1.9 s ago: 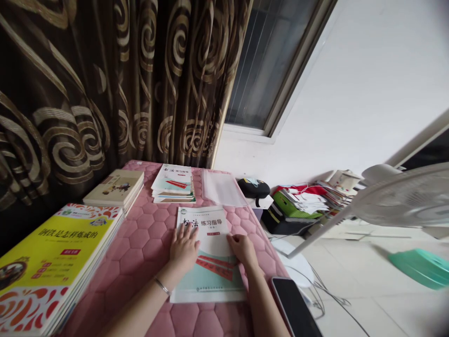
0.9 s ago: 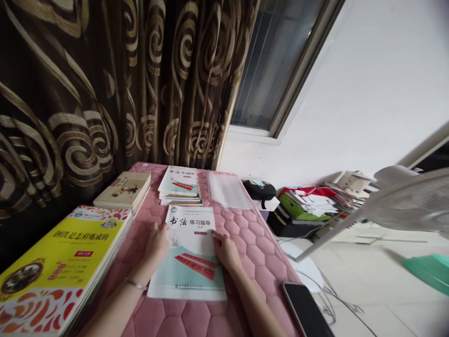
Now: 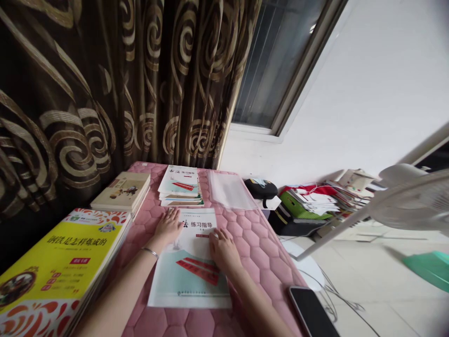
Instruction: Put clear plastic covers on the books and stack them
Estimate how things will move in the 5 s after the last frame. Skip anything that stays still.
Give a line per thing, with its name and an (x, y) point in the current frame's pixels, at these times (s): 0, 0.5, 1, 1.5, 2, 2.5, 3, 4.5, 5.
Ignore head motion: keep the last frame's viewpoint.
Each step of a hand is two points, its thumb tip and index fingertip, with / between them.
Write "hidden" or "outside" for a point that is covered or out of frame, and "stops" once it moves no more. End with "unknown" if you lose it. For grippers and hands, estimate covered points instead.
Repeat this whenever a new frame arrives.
left hand: (181, 222)/(179, 210) (181, 222)/(179, 209) (196, 238)/(198, 224) (175, 261)/(179, 242) (191, 266)/(191, 244) (176, 274)/(180, 250) (189, 254)/(188, 236) (171, 255)/(172, 237) (172, 255)/(174, 237)
right hand: (212, 241)/(208, 234) (195, 217)/(202, 208) (202, 217)/(207, 208) (185, 242)/(188, 227) (202, 271)/(205, 251) (183, 260)/(181, 243) (201, 219)/(203, 209) (213, 249)/(215, 240) (216, 239)/(217, 248)

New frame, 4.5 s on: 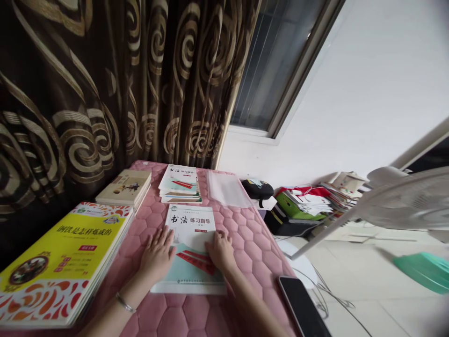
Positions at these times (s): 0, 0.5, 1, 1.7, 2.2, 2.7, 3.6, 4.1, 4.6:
white and teal calligraphy workbook: (189, 246) (190, 246) (204, 219) (192, 240) (191, 257) (191, 256) (192, 257) (191, 265) (190, 275)
clear plastic book cover: (227, 189) (227, 189) (227, 189) (227, 189) (227, 189) (227, 189) (201, 189) (194, 203) (187, 215)
left hand: (170, 247)/(172, 231) (172, 248)/(174, 232) (187, 230)/(183, 216) (173, 281)/(183, 275) (142, 294)/(165, 279) (138, 292)/(154, 284) (169, 288)/(184, 274) unknown
right hand: (210, 243)/(212, 235) (213, 233)/(213, 241) (209, 197)/(208, 201) (201, 263)/(191, 255) (204, 296)/(197, 287) (236, 294)/(226, 293) (225, 182)/(224, 184) (217, 193)/(216, 194) (211, 203)/(209, 200)

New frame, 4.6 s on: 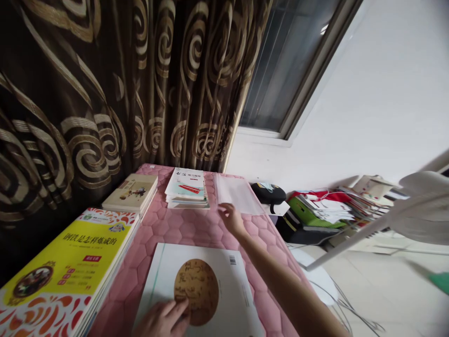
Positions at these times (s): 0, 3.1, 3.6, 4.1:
white and teal calligraphy workbook: (198, 289) (202, 273) (199, 279) (199, 278)
right hand: (220, 210)/(218, 206) (172, 259)/(172, 237) (169, 271)/(166, 244) (170, 269)/(165, 246)

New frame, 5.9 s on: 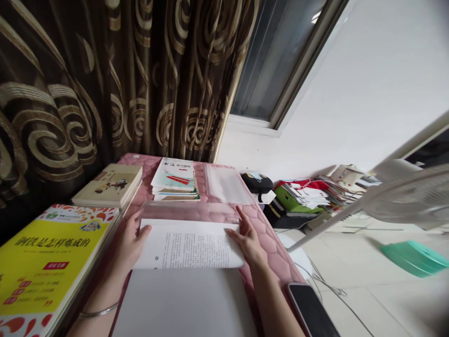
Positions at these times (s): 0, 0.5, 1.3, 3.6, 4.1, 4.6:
right hand: (229, 228)/(236, 206) (228, 226)/(238, 205) (228, 225)/(233, 209) (230, 222)/(230, 226) (231, 223)/(230, 224) (228, 223)/(229, 230)

